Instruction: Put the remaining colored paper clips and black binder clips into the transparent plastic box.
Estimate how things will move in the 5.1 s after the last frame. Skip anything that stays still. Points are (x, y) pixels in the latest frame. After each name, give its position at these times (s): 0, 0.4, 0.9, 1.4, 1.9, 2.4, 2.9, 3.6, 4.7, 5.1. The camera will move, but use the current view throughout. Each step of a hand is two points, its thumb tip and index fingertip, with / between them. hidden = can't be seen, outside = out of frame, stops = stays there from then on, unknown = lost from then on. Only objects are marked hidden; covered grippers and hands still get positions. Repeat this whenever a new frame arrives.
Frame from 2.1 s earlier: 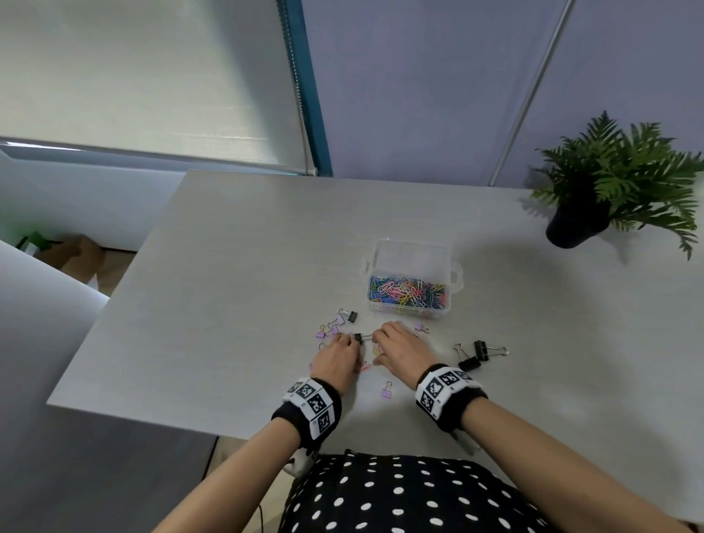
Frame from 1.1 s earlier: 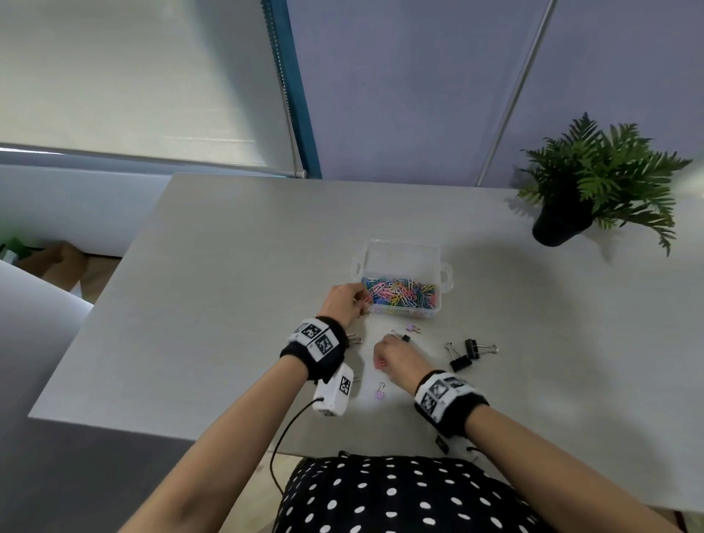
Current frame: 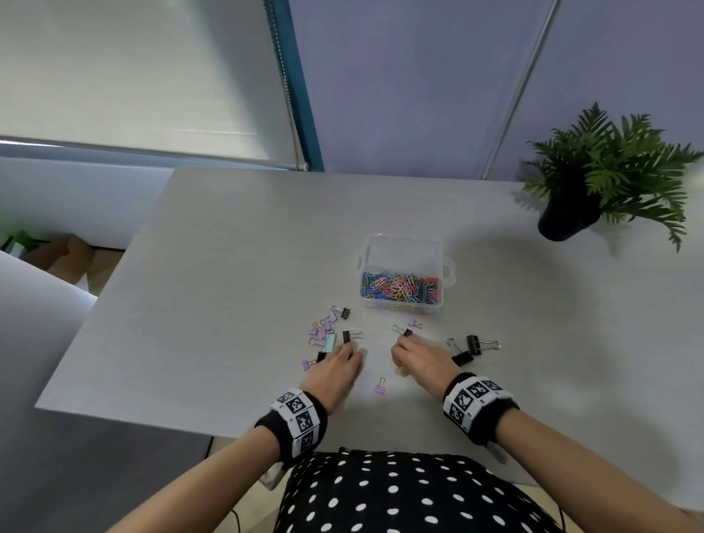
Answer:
mint green binder clip: (330, 343) (330, 343) (330, 343) (330, 343) (382, 361) (421, 302) (416, 239) (398, 253) stops
large black binder clip: (321, 356) (321, 356) (321, 356) (321, 356) (354, 360) (351, 304) (391, 251) stops
large black binder clip: (462, 358) (462, 358) (462, 358) (462, 358) (462, 358) (462, 358) (462, 358) (462, 360) (478, 351) (475, 348)
left hand: (355, 362)/(360, 349) (364, 347)/(365, 347) (375, 280)/(385, 270) (324, 393)/(308, 343) (345, 372)/(349, 348) (347, 310)/(359, 301) (371, 268)/(379, 252) (403, 326)/(413, 316) (398, 330)/(406, 312) (395, 332)/(400, 317)
right hand: (409, 366)/(400, 362) (404, 360)/(401, 357) (427, 280)/(420, 274) (341, 369)/(305, 333) (381, 369)/(379, 350) (423, 296)/(414, 303) (423, 242)/(422, 238) (460, 366)/(451, 339) (457, 269)/(454, 266) (471, 361)/(477, 326)

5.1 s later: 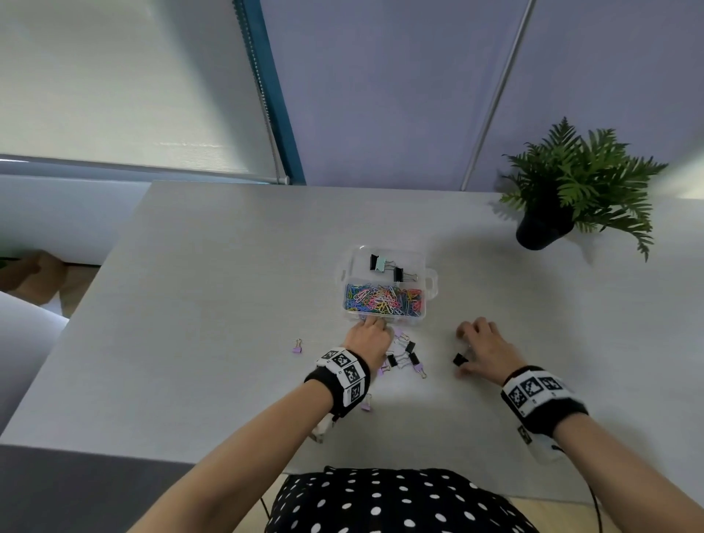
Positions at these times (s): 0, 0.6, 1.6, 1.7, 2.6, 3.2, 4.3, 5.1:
large black binder clip: (460, 360) (446, 328) (381, 283) stops
small black binder clip: (410, 346) (410, 346) hidden hidden (412, 362) (418, 365) (395, 277) hidden
small purple binder clip: (298, 347) hidden hidden hidden (338, 355) (335, 365) (332, 376) hidden
left hand: (380, 346)/(385, 331) (353, 282)/(350, 266) (331, 389)/(309, 337) (327, 398)/(316, 343) (340, 379)/(341, 350) (338, 374)/(340, 358) (334, 372)/(330, 372) (373, 273)/(368, 270)
right hand: (457, 373)/(461, 337) (442, 337)/(439, 332) (400, 361)/(389, 345) (404, 369)/(393, 345) (405, 370)/(406, 361) (410, 374)/(413, 364) (402, 279)/(395, 270) (395, 362)/(394, 362)

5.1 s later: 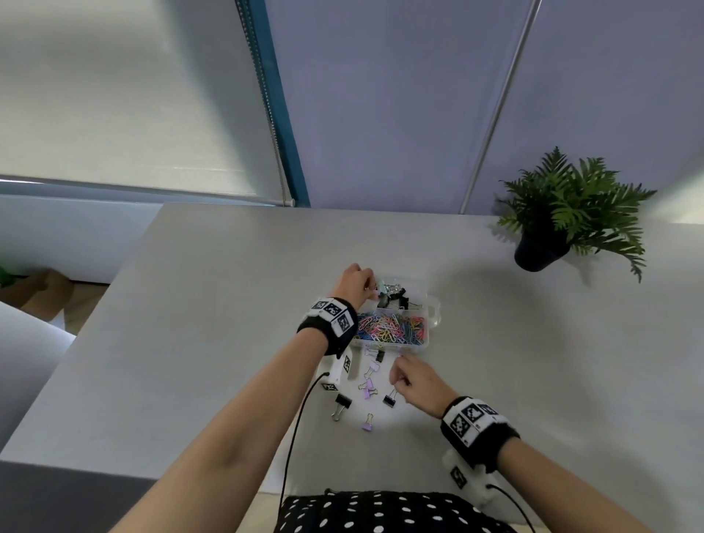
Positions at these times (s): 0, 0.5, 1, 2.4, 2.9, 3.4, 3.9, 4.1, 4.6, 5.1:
medium black binder clip: (343, 401) (343, 401) hidden (366, 434) hidden hidden hidden hidden (383, 295) (365, 297)
small black binder clip: (380, 356) (380, 356) (380, 356) (395, 378) hidden hidden hidden hidden hidden hidden
small black binder clip: (389, 401) (398, 394) (405, 309) hidden hidden hidden hidden hidden hidden hidden
small purple binder clip: (367, 424) (367, 424) hidden (374, 410) stops
small purple binder clip: hidden hidden hidden hidden (405, 382) (410, 387) (411, 390) (402, 395) (409, 371) (417, 346)
left hand: (375, 292)/(370, 289) (350, 374)/(346, 359) (380, 434)/(370, 381) (353, 422)/(370, 405) (367, 447)/(377, 421) (356, 436)/(375, 409) (362, 408)/(365, 404) (380, 324)/(379, 323) (385, 300)/(388, 291) (382, 428)/(381, 373)
right hand: (396, 381)/(395, 381) (401, 399)/(398, 394) (415, 308)/(410, 306) (404, 381)/(388, 360) (397, 387)/(397, 376) (402, 395)/(402, 380) (413, 394)/(405, 388) (415, 394)/(397, 379) (416, 397)/(402, 387) (418, 361)/(415, 355)

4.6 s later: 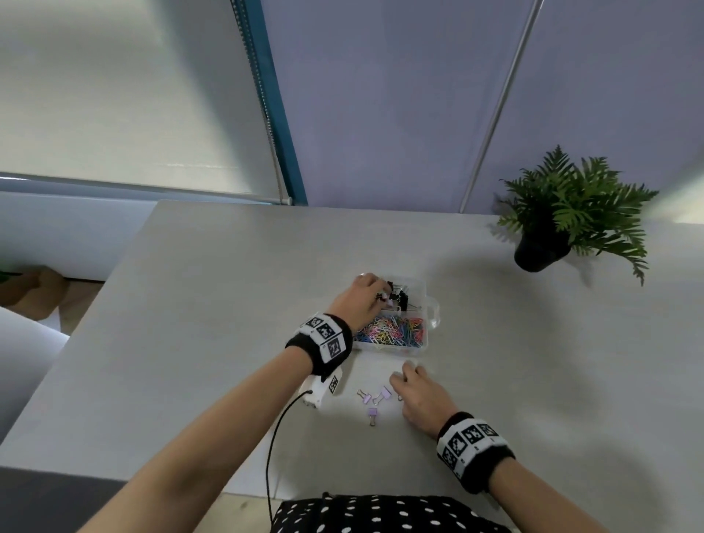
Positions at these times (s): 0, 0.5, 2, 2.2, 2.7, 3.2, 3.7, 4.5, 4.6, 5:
transparent plastic box: (388, 314) (388, 314) (388, 314) (388, 314) (385, 317) (380, 360) stops
medium black binder clip: (382, 297) (354, 339) stops
small purple binder clip: (373, 413) (374, 413) hidden hidden (347, 370) hidden hidden hidden hidden hidden
small purple binder clip: (408, 374) (416, 349) hidden hidden hidden hidden hidden hidden hidden hidden
small purple binder clip: (385, 392) (385, 392) (394, 390) (394, 322) hidden hidden hidden hidden hidden hidden
left hand: (384, 302)/(387, 292) (381, 432)/(380, 376) (351, 403)/(359, 377) (348, 405)/(361, 378) (347, 367)/(351, 358) (364, 336)/(369, 323) (337, 364)/(328, 357) stops
right hand: (414, 400)/(401, 389) (417, 365)/(414, 358) (397, 392)/(392, 389) (397, 326)/(395, 320) (411, 341)/(393, 310) (404, 387)/(388, 354) (441, 389)/(408, 390) (385, 374)/(360, 376) (397, 375)/(373, 382) (401, 375)/(391, 384)

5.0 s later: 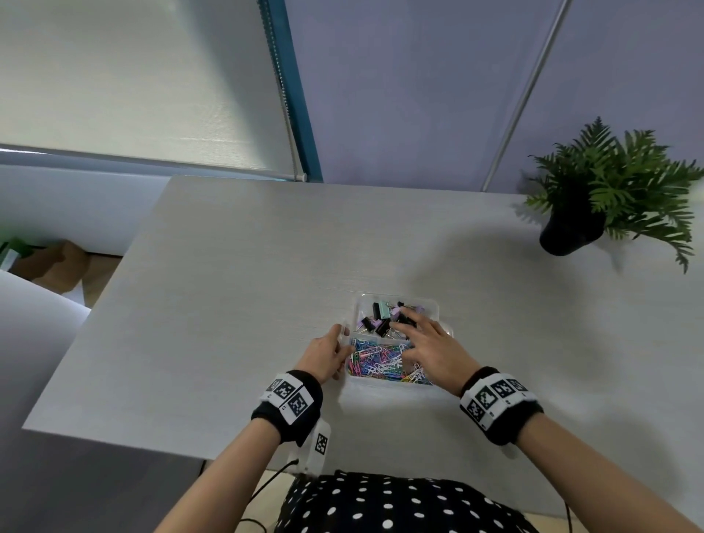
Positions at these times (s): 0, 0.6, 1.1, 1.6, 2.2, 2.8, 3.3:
transparent plastic box: (394, 340) (395, 338) (395, 338) (394, 340) (398, 344) (399, 343) (412, 327)
left hand: (352, 342)/(345, 336) (352, 342)/(346, 336) (349, 341)/(348, 337) (347, 342)/(347, 339) (352, 347)/(351, 342) (351, 342)/(352, 335) (360, 318)/(362, 317)
right hand: (416, 358)/(406, 367) (406, 351)/(379, 351) (402, 360)/(368, 343) (442, 369)/(417, 378) (418, 337)/(394, 341) (466, 333)/(455, 326) (458, 328)/(461, 341)

